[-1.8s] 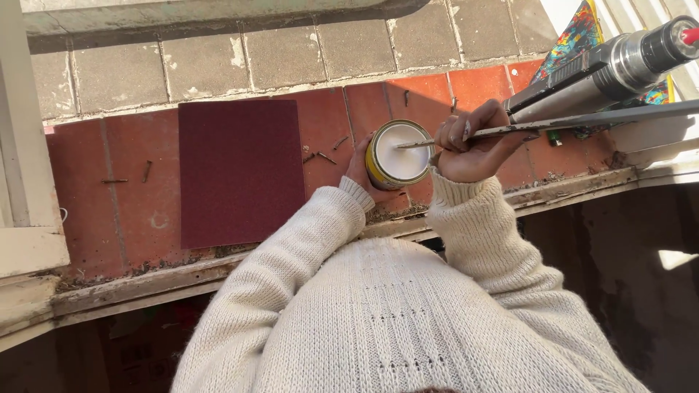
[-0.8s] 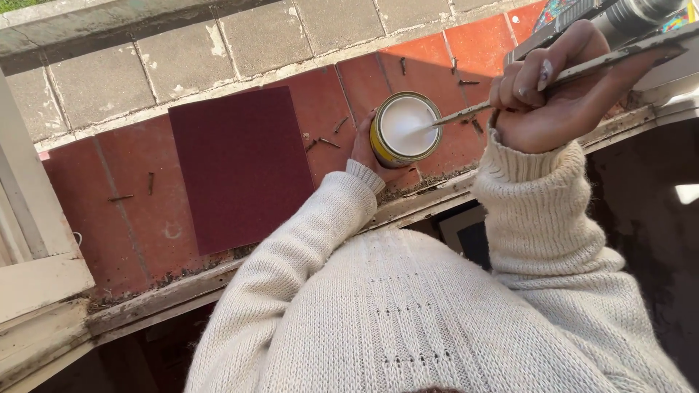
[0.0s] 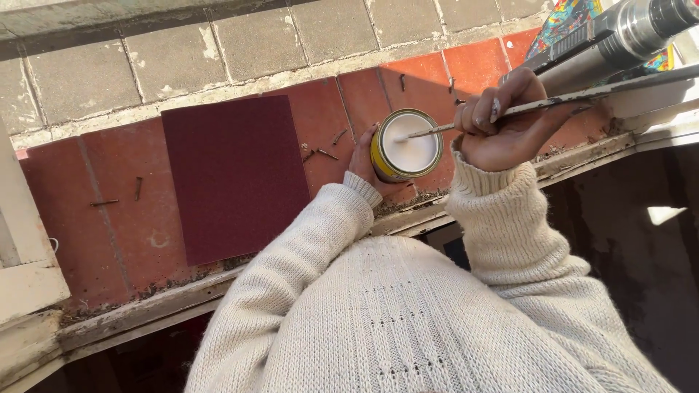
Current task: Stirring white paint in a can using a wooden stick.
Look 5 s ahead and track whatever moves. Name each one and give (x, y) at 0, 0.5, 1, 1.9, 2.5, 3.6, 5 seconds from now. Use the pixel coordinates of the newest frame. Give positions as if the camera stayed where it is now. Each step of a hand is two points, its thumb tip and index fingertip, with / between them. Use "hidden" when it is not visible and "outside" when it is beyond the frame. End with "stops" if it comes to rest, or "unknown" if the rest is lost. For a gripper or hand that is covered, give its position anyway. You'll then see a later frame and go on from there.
long wooden stirring stick: (522, 108) (512, 107) (512, 100) (521, 95) (515, 77) (520, 101) (523, 71)
right hand: (585, 116)/(508, 116) (559, 105)/(487, 116) (560, 96)/(488, 111) (572, 81)/(498, 109) (567, 62)/(501, 95) (568, 92)/(495, 115) (567, 62)/(497, 91)

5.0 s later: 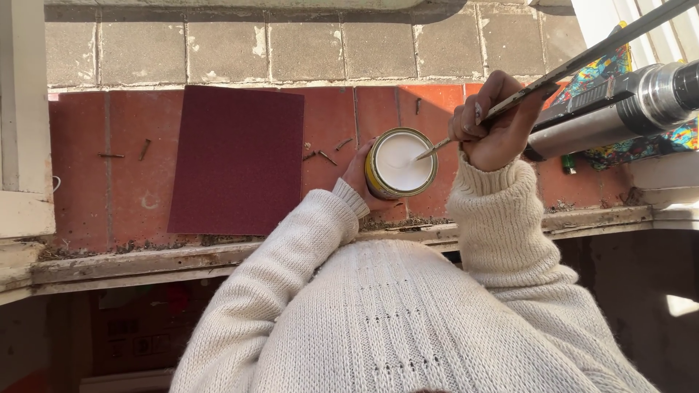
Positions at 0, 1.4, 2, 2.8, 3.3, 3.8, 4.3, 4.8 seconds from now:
long wooden stirring stick: (510, 102) (501, 114) (499, 108) (501, 117) (493, 113) (494, 114) (491, 119) (488, 116)
right hand: (552, 98)/(484, 118) (542, 106)/(477, 125) (543, 100)/(474, 124) (545, 112)/(478, 128) (536, 106)/(468, 124) (540, 105)/(474, 122) (539, 115)/(478, 128) (536, 117)/(474, 126)

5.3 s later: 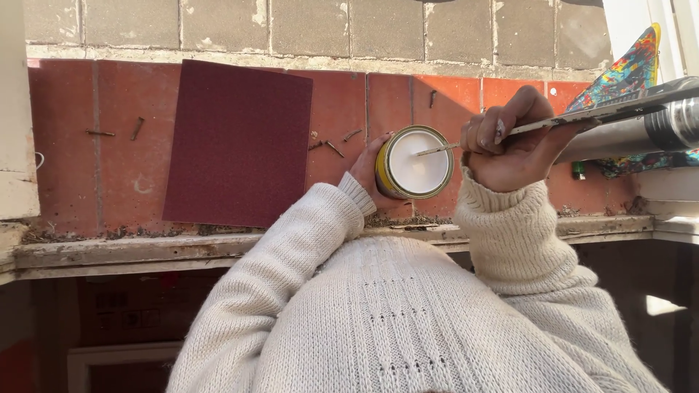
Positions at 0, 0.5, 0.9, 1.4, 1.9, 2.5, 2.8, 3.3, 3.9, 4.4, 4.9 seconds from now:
long wooden stirring stick: (530, 128) (534, 125) (529, 124) (530, 130) (525, 140) (543, 120) (535, 128) (534, 139) (545, 139) (529, 145) (520, 140)
right hand: (588, 133)/(513, 137) (588, 128)/(515, 136) (592, 129)/(516, 132) (591, 133)/(515, 139) (577, 138)/(507, 147) (599, 115)/(523, 132) (597, 121)/(519, 137) (590, 133)/(515, 149) (650, 118)/(653, 144) (589, 150)/(513, 151) (574, 150)/(506, 145)

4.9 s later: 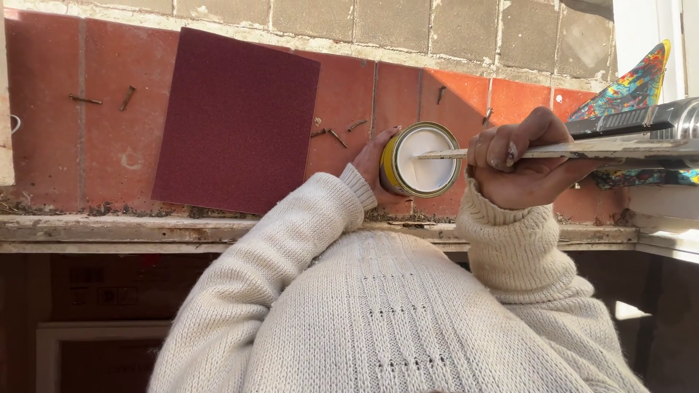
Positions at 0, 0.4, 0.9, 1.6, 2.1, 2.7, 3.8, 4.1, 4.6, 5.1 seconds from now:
long wooden stirring stick: (544, 151) (546, 147) (541, 152) (550, 137) (570, 169) (547, 152) (553, 153) (593, 182) (588, 179) (548, 151)
right hand: (601, 166)/(526, 154) (611, 146)/(527, 157) (597, 169)/(523, 151) (611, 150)/(533, 144) (605, 198)/(674, 187) (608, 159)/(526, 158) (607, 176)/(535, 156) outside/(618, 185) (686, 220)/(589, 177) (615, 154)/(531, 164)

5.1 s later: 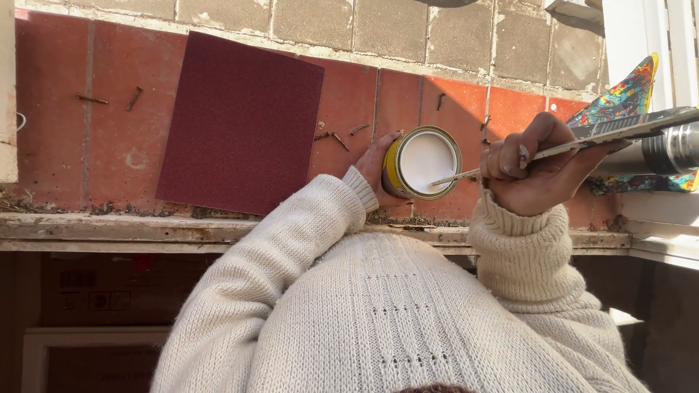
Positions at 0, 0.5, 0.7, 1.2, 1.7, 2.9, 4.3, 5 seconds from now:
long wooden stirring stick: (552, 152) (544, 152) (542, 136) (537, 155) (551, 148) (578, 180) (562, 148) (553, 153)
right hand: (615, 154)/(534, 165) (595, 165)/(527, 152) (604, 134)/(526, 148) (588, 176)/(521, 153) (610, 164)/(535, 152) (658, 225)/(579, 175) (624, 168)/(548, 153) (617, 173)/(537, 160)

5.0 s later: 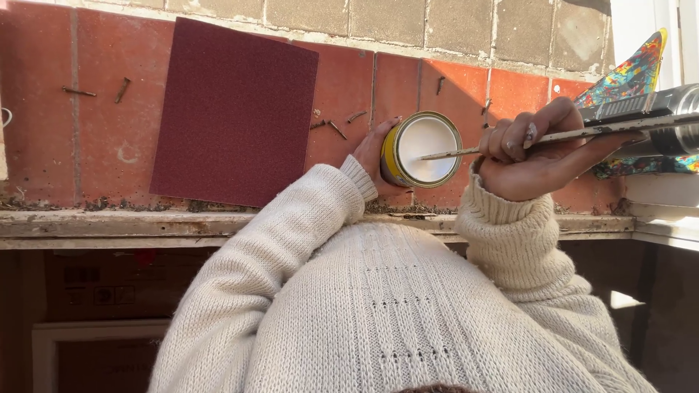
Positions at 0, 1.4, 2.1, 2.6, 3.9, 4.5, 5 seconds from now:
long wooden stirring stick: (557, 136) (550, 115) (558, 128) (555, 134) (550, 129) (549, 106) (546, 115)
right hand: (625, 156)/(540, 145) (611, 132)/(533, 125) (621, 146)/(539, 132) (614, 159)/(537, 136) (611, 150)/(531, 134) (614, 105)/(532, 121) (610, 125)/(530, 124)

